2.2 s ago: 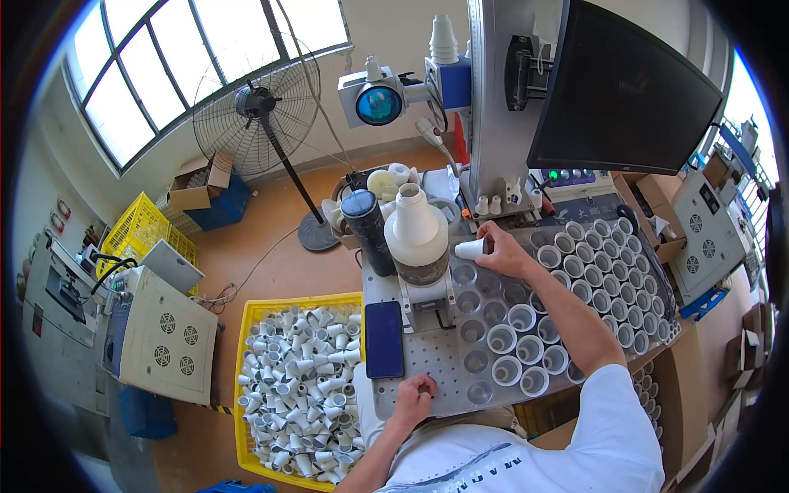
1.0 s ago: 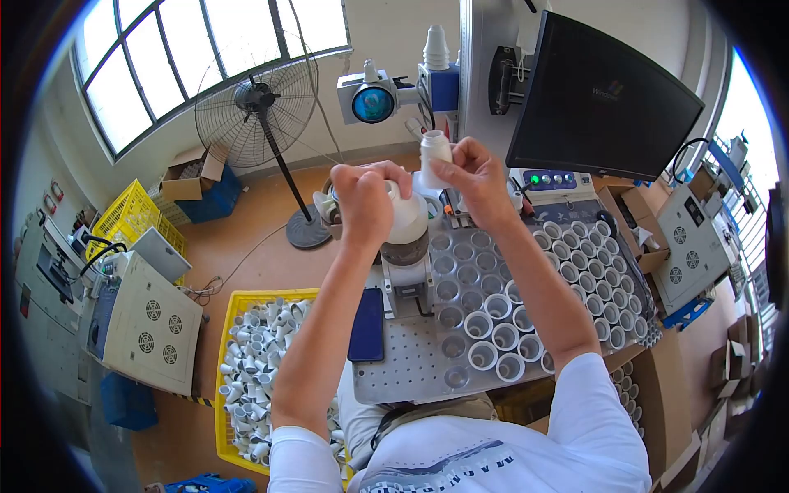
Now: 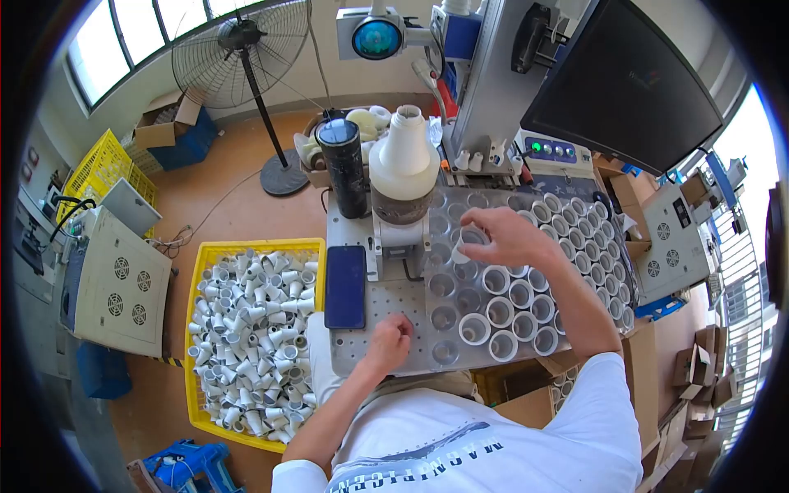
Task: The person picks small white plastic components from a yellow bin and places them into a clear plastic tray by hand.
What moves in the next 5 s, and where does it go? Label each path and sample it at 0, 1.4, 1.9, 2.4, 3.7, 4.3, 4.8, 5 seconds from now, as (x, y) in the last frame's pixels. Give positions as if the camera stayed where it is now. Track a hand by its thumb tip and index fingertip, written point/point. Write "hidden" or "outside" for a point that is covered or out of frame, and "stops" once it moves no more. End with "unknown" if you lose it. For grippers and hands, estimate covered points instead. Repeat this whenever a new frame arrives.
white plastic cone-shaped part: (407, 133) (407, 133) (407, 133) (256, 230) hidden hidden hidden hidden
white plastic cone-shaped part: (469, 245) (447, 212) (453, 187) (398, 138) stops
white plastic cone-shaped part: (496, 280) (496, 280) (496, 280) (496, 280) (448, 202) (449, 202) (450, 202) (456, 190)
left hand: (398, 337)/(406, 333) (396, 339)/(407, 332) (357, 241)/(366, 221) (234, 220)/(255, 220) (393, 344)/(405, 335) (392, 344)/(404, 335) (387, 338)/(398, 332) (338, 241)/(349, 219)
right hand: (466, 252)/(466, 228) (452, 223)/(460, 200) (458, 204)/(477, 193) (407, 163)/(433, 161) (456, 217)/(464, 198) (452, 213)/(464, 198) (452, 214)/(466, 200) (457, 200)/(473, 194)

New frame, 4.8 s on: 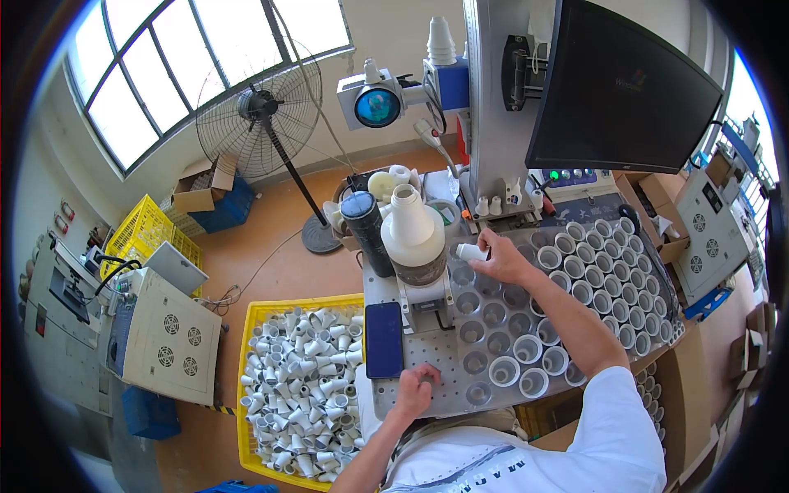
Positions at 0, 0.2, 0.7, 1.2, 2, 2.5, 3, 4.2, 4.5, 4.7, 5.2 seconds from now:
white plastic cone-shaped part: (408, 206) (408, 206) (293, 282) hidden hidden hidden hidden hidden hidden hidden hidden
white plastic cone-shaped part: (471, 253) (475, 240) (407, 209) (408, 206) (408, 206) (408, 206) (408, 206) hidden hidden hidden hidden
white plastic cone-shaped part: (503, 371) (503, 371) (503, 371) (501, 369) (468, 252) (467, 251) (469, 252) (407, 206) stops
white plastic cone-shaped part: (540, 301) (540, 301) (540, 301) (540, 301) (540, 301) (540, 301) (540, 301) (540, 301) (538, 282) (481, 251) (469, 252)
left hand: (422, 385)/(432, 379) (359, 310)/(368, 288) (270, 283)/(288, 279) (343, 369)/(352, 357) (426, 386)/(435, 379) (425, 387)/(434, 379) (404, 372)/(416, 365) (311, 354)/(316, 335) (425, 387)/(437, 376) stops
right hand: (473, 264)/(485, 248) (476, 251)/(491, 242) (411, 240)/(437, 235) (507, 386)/(489, 366) (468, 262)/(479, 243) (467, 262)/(480, 243) (468, 262)/(481, 245) (536, 311)/(533, 287) (534, 293)/(533, 268) (493, 258)/(492, 234) (478, 267)/(483, 248)

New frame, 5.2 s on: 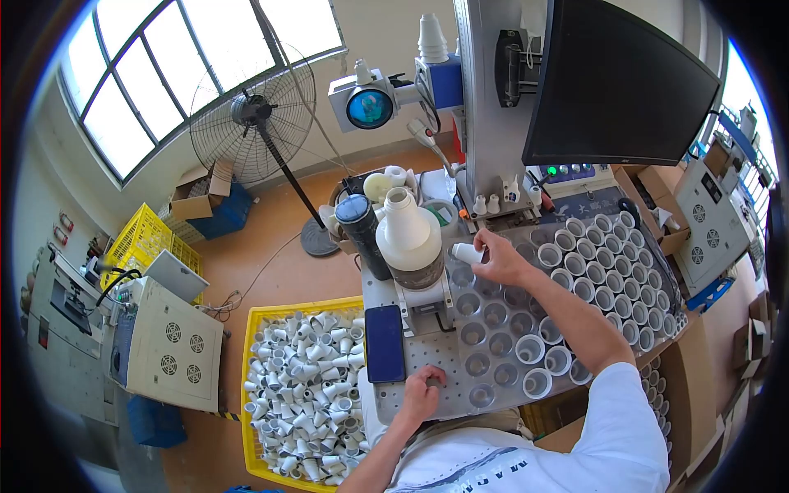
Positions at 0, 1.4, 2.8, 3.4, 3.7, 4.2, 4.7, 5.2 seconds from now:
white plastic cone-shaped part: (402, 211) (314, 285) hidden hidden hidden hidden hidden hidden
white plastic cone-shaped part: (467, 253) (402, 206) (399, 209) (399, 209) (399, 209) (362, 250) hidden hidden
white plastic cone-shaped part: (550, 255) (550, 255) (476, 262) (479, 268) (479, 270) (413, 201) (400, 211) (400, 211)
white plastic cone-shaped part: (561, 280) (561, 280) (561, 280) (561, 280) (561, 280) (560, 280) (559, 280) (482, 250)
left hand: (426, 391)/(439, 381) (291, 288)/(310, 287) (421, 392)/(434, 386) (420, 391)/(433, 385) (382, 356)/(395, 343) (330, 261)/(352, 265) (277, 352)/(286, 339) (424, 393)/(437, 383)
right hand: (477, 267)/(481, 248) (405, 242)/(424, 234) (478, 268)/(484, 248) (480, 279)/(487, 261) (481, 282)/(488, 267) (414, 209)/(441, 211) (557, 292)/(556, 266) (497, 262)/(498, 235)

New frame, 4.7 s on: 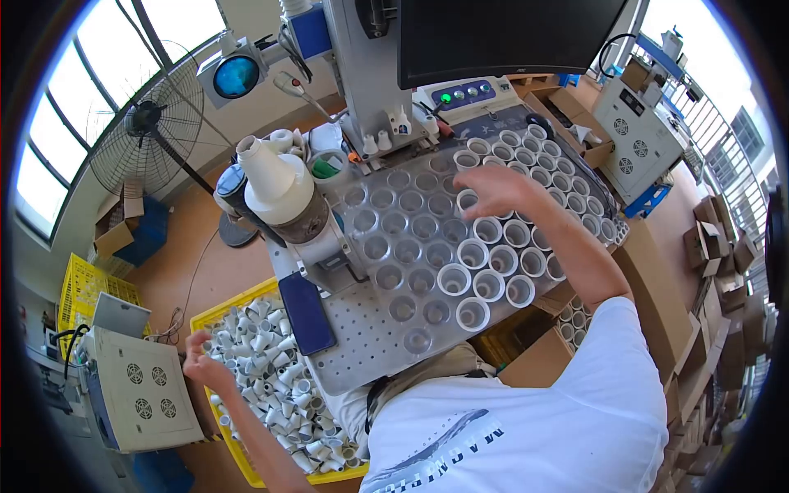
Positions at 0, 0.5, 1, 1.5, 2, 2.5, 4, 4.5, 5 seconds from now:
white plastic cone-shaped part: (261, 164) (261, 164) (261, 164) (261, 164) (261, 164) (223, 209) hidden hidden hidden
white plastic cone-shaped part: (469, 201) (373, 187) (359, 212) (358, 212) (360, 207) (262, 135) (266, 159) stops
white plastic cone-shaped part: (454, 279) (454, 279) (454, 279) (454, 279) (454, 279) (454, 279) (384, 185) (389, 191) (390, 190)
left hand: (205, 351)/(209, 336) (358, 352)/(368, 339) (357, 352)/(367, 338) (357, 352)/(368, 338) (316, 335)/(327, 326) (172, 205)/(205, 207) (359, 360)/(368, 351) (358, 359)/(367, 347) (263, 321)/(275, 305)
right hand: (466, 212)/(460, 186) (387, 193)/(385, 166) (368, 225)/(369, 201) (368, 224)/(369, 202) (368, 220)/(378, 203) (250, 153)/(287, 143) (382, 197)/(389, 171) (389, 203)/(394, 184) (391, 203)/(396, 186)

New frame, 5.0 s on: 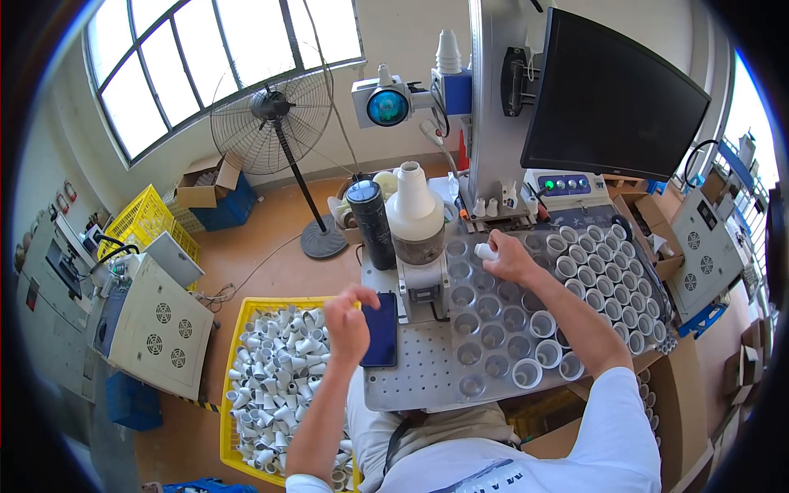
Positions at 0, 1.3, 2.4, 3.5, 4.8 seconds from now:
white plastic cone-shaped part: (487, 251) (413, 185) (413, 185) (270, 304) hidden
white plastic cone-shaped part: (526, 372) (526, 368) (504, 252) (408, 186) (397, 188)
white plastic cone-shaped part: (542, 324) (542, 324) (542, 324) (542, 324) (508, 252)
left hand: (357, 313)/(372, 305) (368, 364)/(376, 352) (412, 370)/(424, 362) (260, 297)/(274, 296) (414, 369)/(427, 360)
right hand: (488, 261)/(497, 248) (534, 381)/(512, 355) (501, 258)/(504, 247) (410, 208)/(412, 187) (514, 265)/(517, 242)

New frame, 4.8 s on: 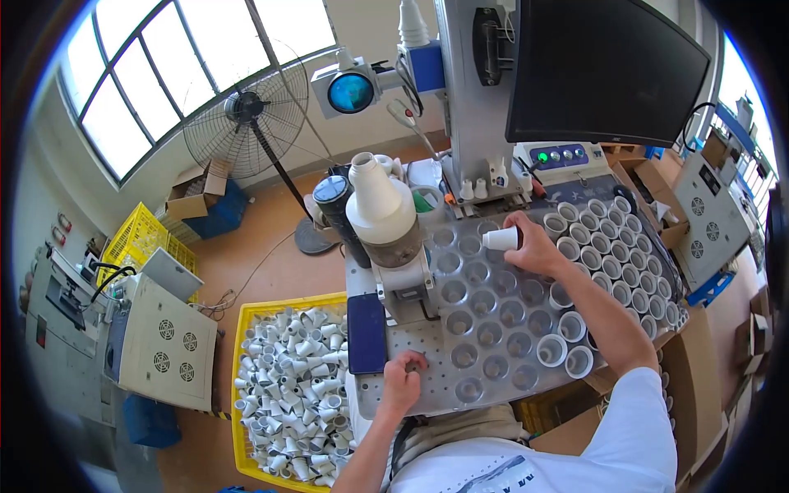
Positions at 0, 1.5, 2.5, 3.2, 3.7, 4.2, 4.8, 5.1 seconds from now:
white plastic cone-shaped part: (369, 180) (265, 280) hidden hidden hidden hidden hidden hidden
white plastic cone-shaped part: (501, 239) (374, 180) (372, 177) (372, 177) (372, 177) (348, 202) hidden hidden
white plastic cone-shaped part: (561, 296) hidden (485, 243) (477, 248) (481, 243) (390, 148) (367, 178) (367, 178)
left hand: (406, 376)/(420, 365) (234, 293)/(260, 288) (407, 378)/(418, 366) (410, 378)/(420, 366) (346, 342)/(358, 331) (318, 183)/(334, 195) (241, 406)/(247, 399) (400, 385)/(410, 364)
right hand: (508, 254)/(509, 227) (364, 210)/(368, 184) (499, 259)/(499, 232) (480, 262)/(487, 237) (484, 256)/(492, 236) (393, 158)/(413, 152) (555, 366)/(535, 339) (552, 363)/(531, 343)

